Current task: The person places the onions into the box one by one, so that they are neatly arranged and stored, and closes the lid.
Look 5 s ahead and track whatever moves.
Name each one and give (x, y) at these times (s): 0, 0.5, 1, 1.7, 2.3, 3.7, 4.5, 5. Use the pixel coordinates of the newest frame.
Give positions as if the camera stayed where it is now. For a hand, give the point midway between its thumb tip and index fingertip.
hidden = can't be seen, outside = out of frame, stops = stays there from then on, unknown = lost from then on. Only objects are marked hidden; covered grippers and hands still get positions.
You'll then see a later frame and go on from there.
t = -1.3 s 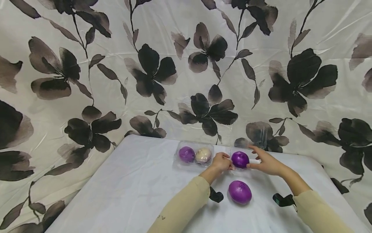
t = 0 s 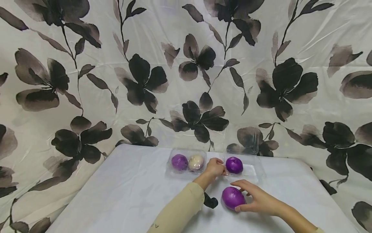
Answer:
large light purple onion: (233, 198) (233, 198) (243, 185) (255, 166) (252, 165) (250, 167) stops
right hand: (227, 193) (225, 195) (235, 183) (248, 163) (243, 162) (244, 155) (249, 143) (252, 139)

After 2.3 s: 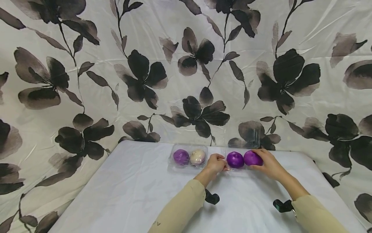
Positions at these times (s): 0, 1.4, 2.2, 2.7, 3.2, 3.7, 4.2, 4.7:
clear plastic box lid: (244, 137) (244, 137) (244, 137) (244, 136) (245, 138) (247, 146) (246, 152) (245, 156)
right hand: (244, 157) (245, 150) (250, 138) (253, 134) (260, 136) (261, 145) (262, 154) (260, 161)

